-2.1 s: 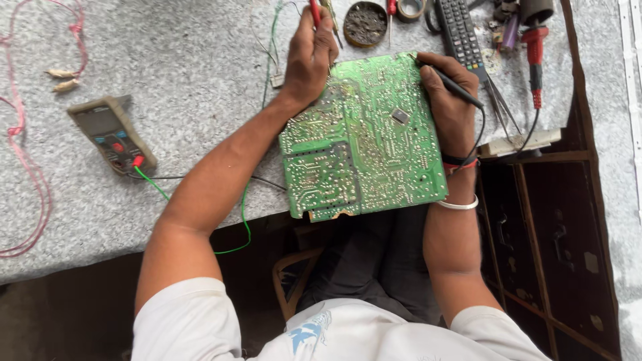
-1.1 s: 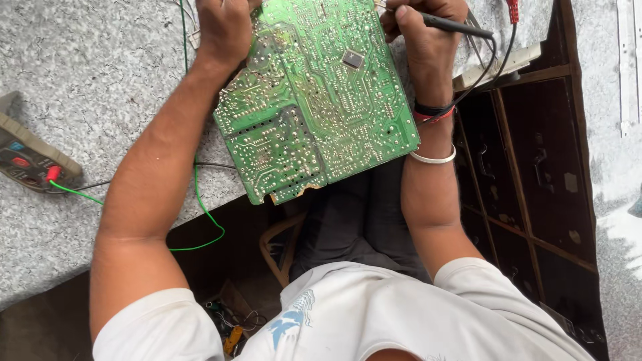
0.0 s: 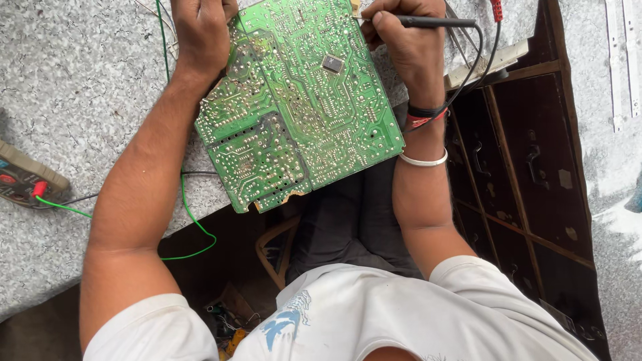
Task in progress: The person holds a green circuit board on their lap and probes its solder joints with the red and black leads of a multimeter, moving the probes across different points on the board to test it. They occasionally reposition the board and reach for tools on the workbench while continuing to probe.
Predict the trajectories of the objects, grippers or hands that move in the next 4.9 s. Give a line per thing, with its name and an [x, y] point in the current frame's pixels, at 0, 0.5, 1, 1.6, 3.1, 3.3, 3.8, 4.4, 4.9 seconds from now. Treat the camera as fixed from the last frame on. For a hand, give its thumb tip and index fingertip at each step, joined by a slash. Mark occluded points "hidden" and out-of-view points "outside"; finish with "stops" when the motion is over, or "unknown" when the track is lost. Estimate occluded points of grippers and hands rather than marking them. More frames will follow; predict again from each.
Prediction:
green circuit board: [299, 106] [299, 100] [299, 95] [295, 99] [272, 107] [283, 103] [286, 106] [273, 109] [272, 109]
black multimeter probe: [423, 21] [415, 7] [412, 11] [400, 23] [375, 27] [386, 27] [389, 27] [377, 23] [375, 22]
left hand: outside/[217, 18] outside/[220, 3] outside outside outside outside outside outside outside
right hand: [379, 11]/[368, 10] [377, 5]/[363, 5] [374, 2]/[362, 1] [364, 1]/outside [342, 11]/[337, 4] [348, 7]/[342, 2] [350, 6]/[344, 3] [343, 5]/outside [341, 4]/outside

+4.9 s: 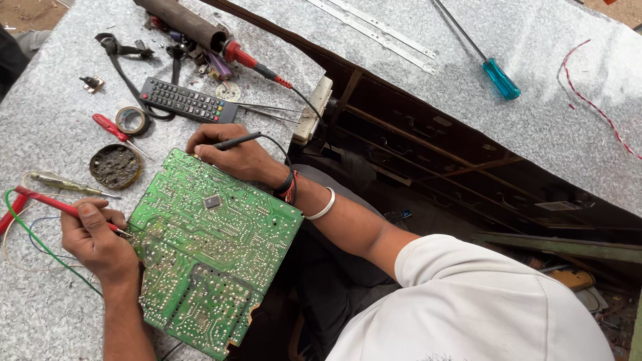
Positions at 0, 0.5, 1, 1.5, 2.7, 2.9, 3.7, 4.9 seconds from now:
green circuit board: [211, 251] [217, 248] [218, 247] [218, 250] [228, 234] [228, 234] [231, 230] [234, 224]
red multimeter probe: [68, 209] [75, 205] [84, 203] [76, 214] [84, 205] [85, 207] [89, 199] [94, 192]
black multimeter probe: [232, 142] [235, 139] [238, 133] [240, 132] [249, 122] [250, 122] [251, 117] [254, 111]
left hand: [83, 204]/[104, 208] [86, 201]/[109, 211] [90, 202]/[120, 218] [90, 204]/[113, 217] [100, 196]/[115, 200] [101, 196]/[117, 199] [106, 189]/[122, 193] [112, 183]/[127, 187]
right hand: [198, 153]/[192, 151] [203, 151]/[196, 151] [210, 147]/[204, 158] [211, 147]/[205, 160] [218, 139]/[214, 151] [219, 138]/[214, 150] [222, 132]/[215, 145] [224, 127]/[220, 138]

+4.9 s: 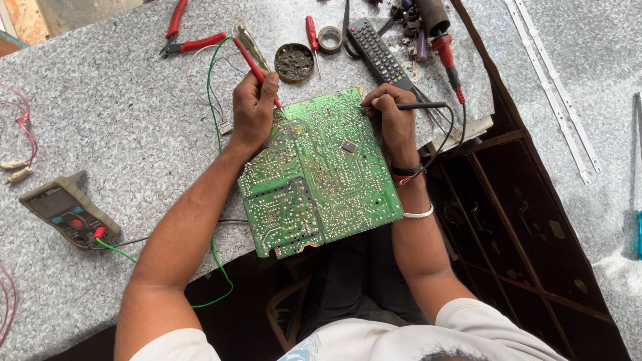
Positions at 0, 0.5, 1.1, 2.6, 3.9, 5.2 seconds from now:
red multimeter probe: [257, 73] [264, 68] [269, 65] [265, 69] stops
left hand: [274, 77]/[276, 87] [282, 74]/[282, 86] [287, 72]/[289, 85] [283, 74]/[283, 87] stops

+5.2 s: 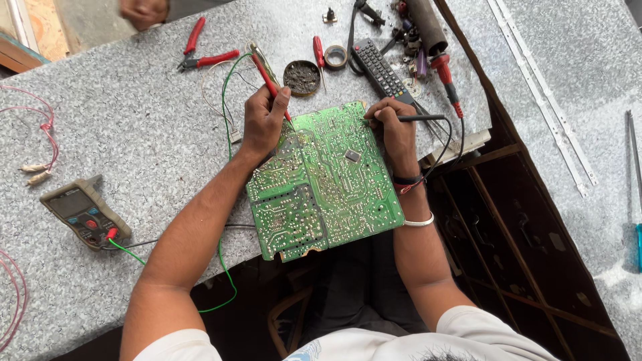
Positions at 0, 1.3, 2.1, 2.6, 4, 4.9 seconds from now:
green circuit board: [324, 183] [324, 185] [320, 186] [321, 185] [319, 165] [323, 168]
red multimeter probe: [271, 86] [269, 88] [266, 90] [266, 89] [305, 102] [304, 121]
black multimeter probe: [410, 118] [411, 120] [424, 132] [406, 119] [364, 113] [366, 129]
left hand: [287, 90]/[286, 103] [285, 91]/[284, 105] [281, 93]/[281, 104] [282, 92]/[282, 103] [297, 93]/[319, 69] [313, 121]/[324, 103]
right hand: [381, 111]/[369, 117] [380, 114]/[368, 120] [388, 120]/[374, 121] [374, 110]/[363, 115] [353, 90]/[356, 66] [333, 134]/[333, 100]

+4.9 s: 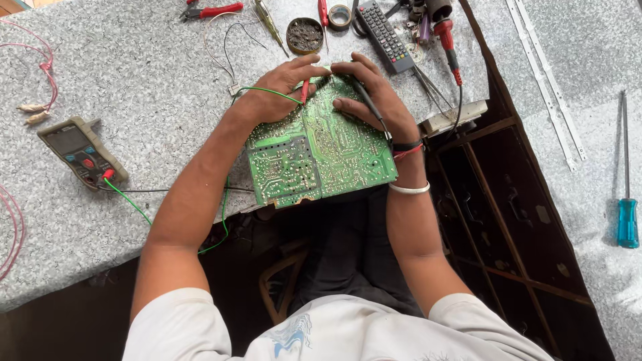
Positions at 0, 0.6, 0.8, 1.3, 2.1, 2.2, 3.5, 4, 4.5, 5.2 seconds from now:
green circuit board: [322, 138] [317, 149] [314, 151] [314, 152] [313, 152] [313, 151] [307, 157] [312, 155] stops
red multimeter probe: [305, 90] [299, 100] [295, 101] stops
black multimeter probe: [367, 100] [360, 85] [361, 91] [361, 92] [360, 93] [361, 92] [356, 96] [359, 95] stops
left hand: [315, 91]/[327, 73] [309, 101]/[321, 80] [308, 102]/[320, 82] [306, 102]/[317, 81] [305, 100]/[315, 81] [305, 101]/[317, 81] [303, 102]/[314, 82] [311, 107]/[315, 82] stops
right hand: [334, 103]/[336, 68] [330, 76]/[331, 61] stops

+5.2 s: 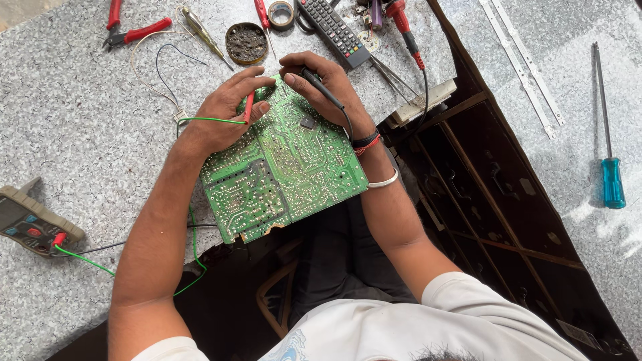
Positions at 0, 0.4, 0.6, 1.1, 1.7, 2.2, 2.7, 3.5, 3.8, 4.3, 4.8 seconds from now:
black multimeter probe: [321, 87] [332, 85] [342, 83] [359, 68] [367, 64] [375, 61] [377, 61] [361, 68] [374, 60] [374, 60] [368, 63]
right hand: [285, 79]/[283, 61] [300, 64]/[283, 61] [320, 57]/[288, 60] [323, 60]/[315, 78] [332, 47]/[323, 78] [339, 46]/[331, 79] [340, 47]/[334, 82] [324, 62]/[323, 94] [341, 43]/[330, 78] [342, 38]/[328, 70] [337, 42]/[322, 66]

